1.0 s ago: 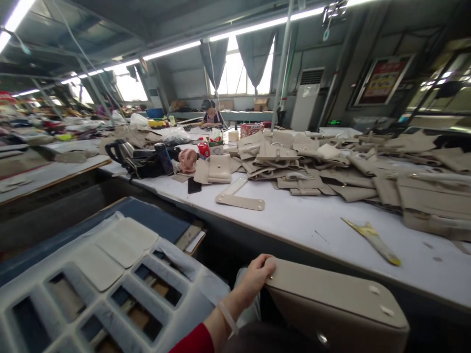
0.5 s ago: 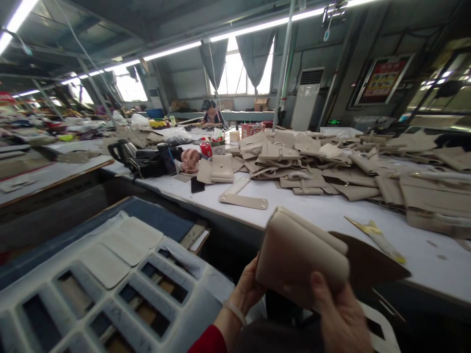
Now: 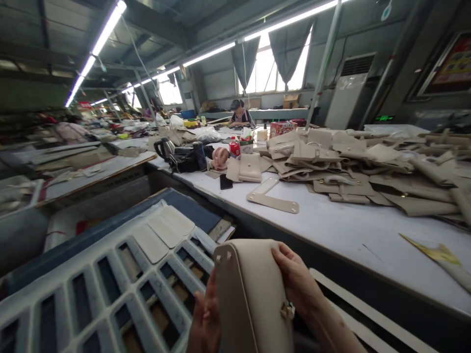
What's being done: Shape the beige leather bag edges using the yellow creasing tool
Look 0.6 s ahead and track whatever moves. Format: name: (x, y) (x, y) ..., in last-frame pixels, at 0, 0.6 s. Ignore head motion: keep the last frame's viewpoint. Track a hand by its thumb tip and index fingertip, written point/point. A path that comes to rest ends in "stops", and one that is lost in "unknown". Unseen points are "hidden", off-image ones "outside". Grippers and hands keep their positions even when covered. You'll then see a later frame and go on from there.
beige leather bag with studded base: (250, 299) (263, 301)
left hand: (201, 290)/(222, 273) (252, 288)/(246, 272)
right hand: (270, 249)/(263, 249) (275, 284)/(268, 276)

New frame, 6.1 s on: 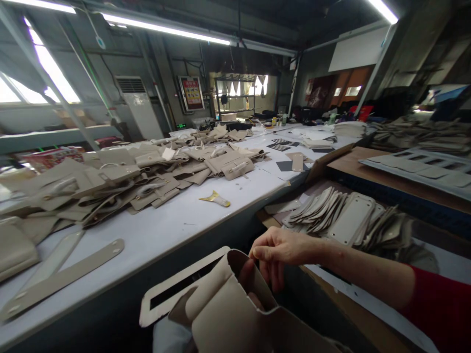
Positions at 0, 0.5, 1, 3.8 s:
open-ended beige leather bag body: (232, 314) (242, 311) (264, 296) (189, 286)
right hand: (247, 254)/(256, 270) (263, 251)/(267, 258) (280, 238)/(282, 247) (230, 244)/(225, 258)

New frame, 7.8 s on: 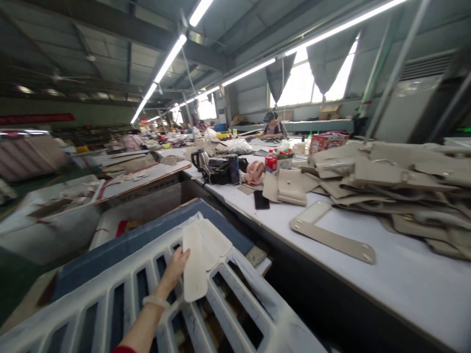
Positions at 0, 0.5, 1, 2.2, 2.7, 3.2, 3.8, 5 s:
oblong beige bag base panel: (194, 261) (282, 322) hidden hidden hidden outside hidden outside

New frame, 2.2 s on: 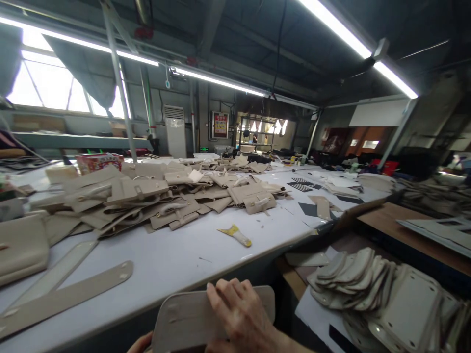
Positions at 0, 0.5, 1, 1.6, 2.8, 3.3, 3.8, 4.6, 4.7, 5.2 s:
oblong beige bag base panel: (212, 316) (201, 330) (193, 349) (200, 341) (198, 340) (197, 338) (206, 338) (211, 336) stops
right hand: outside/(205, 288) outside/(190, 314) outside outside/(165, 350) outside outside outside outside outside outside

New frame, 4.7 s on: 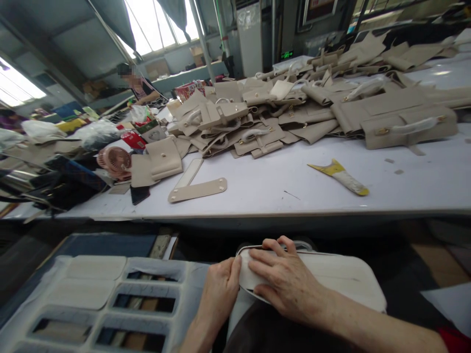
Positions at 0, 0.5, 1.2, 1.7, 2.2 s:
left hand: (240, 257)/(240, 283) (238, 257)/(242, 275) (238, 250)/(255, 247) (233, 257)/(256, 254) (242, 269)/(247, 262)
right hand: (254, 290)/(251, 274) (256, 290)/(250, 271) (256, 287)/(251, 279) (251, 289)/(245, 272) (253, 287)/(244, 265)

